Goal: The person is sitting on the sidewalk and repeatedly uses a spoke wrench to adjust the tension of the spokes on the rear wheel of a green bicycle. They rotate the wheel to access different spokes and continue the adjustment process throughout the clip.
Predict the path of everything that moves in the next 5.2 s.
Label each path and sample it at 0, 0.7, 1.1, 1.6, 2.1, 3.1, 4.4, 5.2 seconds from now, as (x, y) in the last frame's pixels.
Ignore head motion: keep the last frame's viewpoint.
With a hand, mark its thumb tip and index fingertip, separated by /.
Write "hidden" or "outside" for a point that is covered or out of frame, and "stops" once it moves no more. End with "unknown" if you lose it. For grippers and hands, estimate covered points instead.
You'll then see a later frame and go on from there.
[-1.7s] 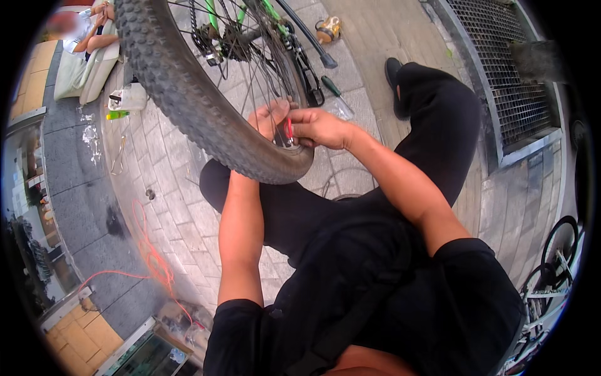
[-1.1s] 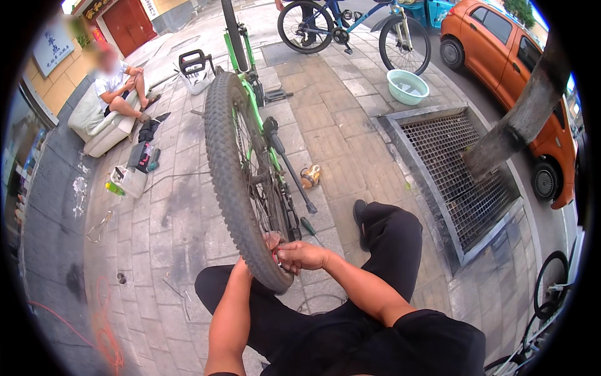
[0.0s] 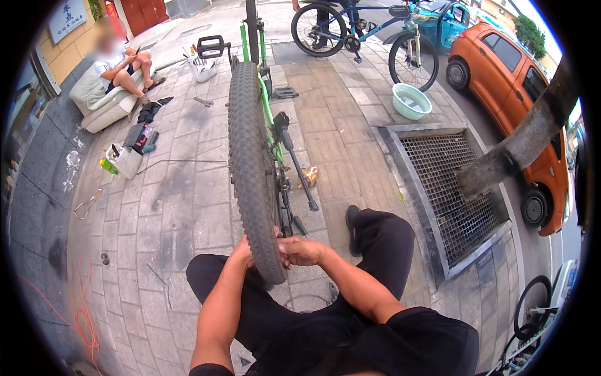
left hand: (274, 231)/(276, 235) (275, 234)/(278, 235) (275, 228)/(275, 233) (277, 226)/(278, 231) (273, 227)/(275, 236) (276, 228)/(273, 234) (268, 227)/(268, 231) (264, 244)/(270, 242)
right hand: (280, 244)/(276, 253) (268, 249)/(274, 247) (270, 246)/(281, 242) (278, 245)/(280, 253) (276, 243)/(277, 254) (270, 242)/(280, 245) (269, 244)/(270, 252) (272, 253)/(277, 261)

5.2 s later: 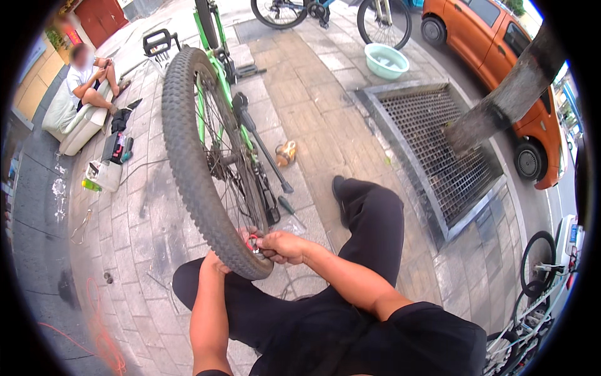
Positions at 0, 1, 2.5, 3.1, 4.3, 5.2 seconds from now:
red spoke wrench: (253, 244) hidden hidden (247, 245) (248, 229) (254, 245)
left hand: (246, 234)/(253, 231) (267, 232)/(252, 237) (252, 234)/(255, 236) (238, 232)/(247, 236) (229, 213)/(243, 220) (258, 231)/(252, 240)
right hand: (257, 242)/(264, 249) (261, 244)/(262, 246) (259, 242)/(265, 249) (251, 246)/(254, 242) (255, 231)/(256, 234) (256, 243)/(254, 244)

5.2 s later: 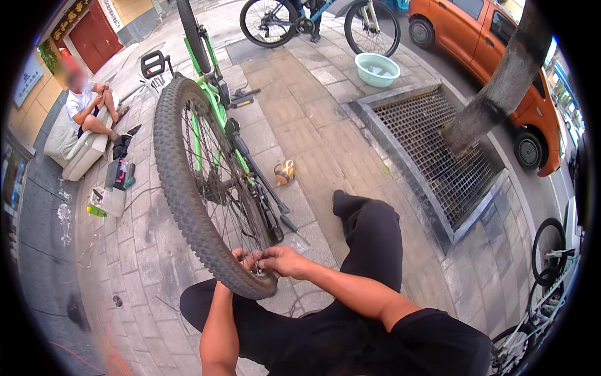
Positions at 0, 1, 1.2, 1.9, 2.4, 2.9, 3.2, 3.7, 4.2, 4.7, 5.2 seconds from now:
red spoke wrench: (257, 266) (259, 259) (255, 259) (263, 244) (259, 249) (253, 255) (250, 259) (242, 254) (250, 242) (242, 249) (243, 260)
left hand: (259, 252)/(254, 261) (253, 251)/(257, 254) (250, 262)/(256, 253) (219, 265)/(209, 252) unknown
right hand: (258, 264)/(257, 265) (261, 260)/(260, 263) (260, 261)/(256, 264) (273, 243)/(265, 246) (279, 235)/(267, 238) (251, 251)/(247, 254) (255, 258)/(252, 260) (249, 254)/(245, 254) (256, 242)/(250, 243) (250, 249)/(244, 250) (249, 258)/(247, 261)

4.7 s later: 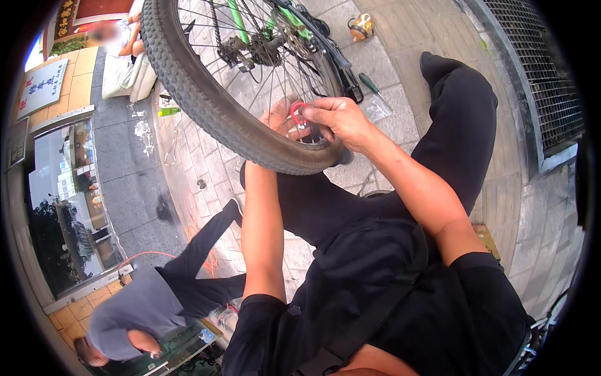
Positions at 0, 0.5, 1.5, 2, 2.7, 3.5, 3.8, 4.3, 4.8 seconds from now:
red spoke wrench: (298, 114) (301, 126) (302, 133) (310, 133) (323, 129) (317, 126) (312, 123) (305, 119) (391, 109)
left hand: (280, 102)/(293, 99) (290, 104)/(295, 100) (300, 122)/(304, 122) (302, 124)/(308, 123) (326, 117)/(314, 126) (309, 118)/(314, 120) (310, 121)/(314, 125) (285, 108)/(314, 116) (309, 123)/(321, 119)
right hand: (307, 113)/(302, 114) (307, 123)/(307, 126) (307, 131)/(314, 142) (309, 137)/(318, 145) (323, 131)/(324, 137) (319, 129)/(324, 137) (315, 133)/(324, 130) (314, 120)/(317, 114) (413, 124)/(415, 127)

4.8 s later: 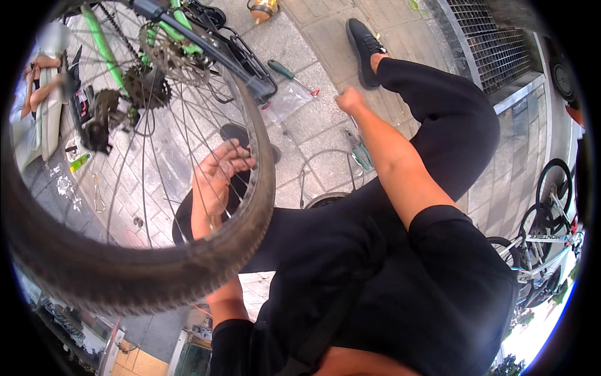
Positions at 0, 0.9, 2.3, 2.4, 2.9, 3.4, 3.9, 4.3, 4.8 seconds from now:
bicycle rear wheel with knobby tire: (139, 132) (139, 132) (139, 132) (139, 132) (139, 132) (139, 132) (139, 132) (125, 100) (63, 143)
thin metal rod: (354, 121) (343, 100) (334, 43) (345, 18) outside outside outside outside outside
left hand: (227, 162)/(238, 143) (241, 154)/(245, 137) (247, 132)/(254, 117) (252, 130)/(256, 114) (252, 128)/(257, 113) (250, 121)/(254, 108) (247, 137)/(247, 117) (249, 134)/(247, 119) (199, 188)/(191, 176)
right hand: (338, 100)/(341, 100) (343, 97)/(344, 93) (337, 49)/(338, 50) (341, 21)/(338, 19) outside outside outside outside outside

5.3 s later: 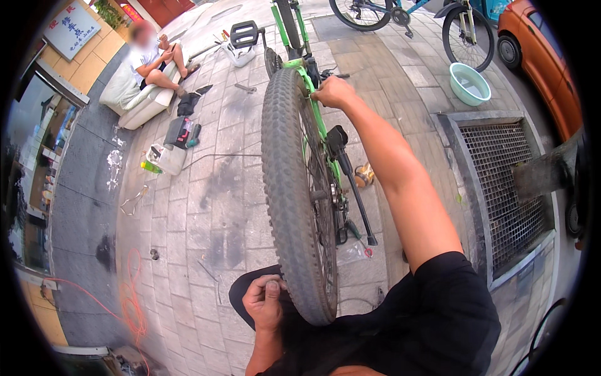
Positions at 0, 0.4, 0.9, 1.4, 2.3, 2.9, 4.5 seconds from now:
bicycle rear wheel with knobby tire: (300, 196) (304, 191) (311, 189) (296, 202) (298, 200) (295, 203) (299, 199)
left hand: (274, 283)/(276, 278) (270, 284)/(274, 281) (306, 318)/(291, 292) (317, 324)/(310, 309) (318, 324)/(314, 310) (311, 321)/(299, 301) (301, 316)/(300, 304)

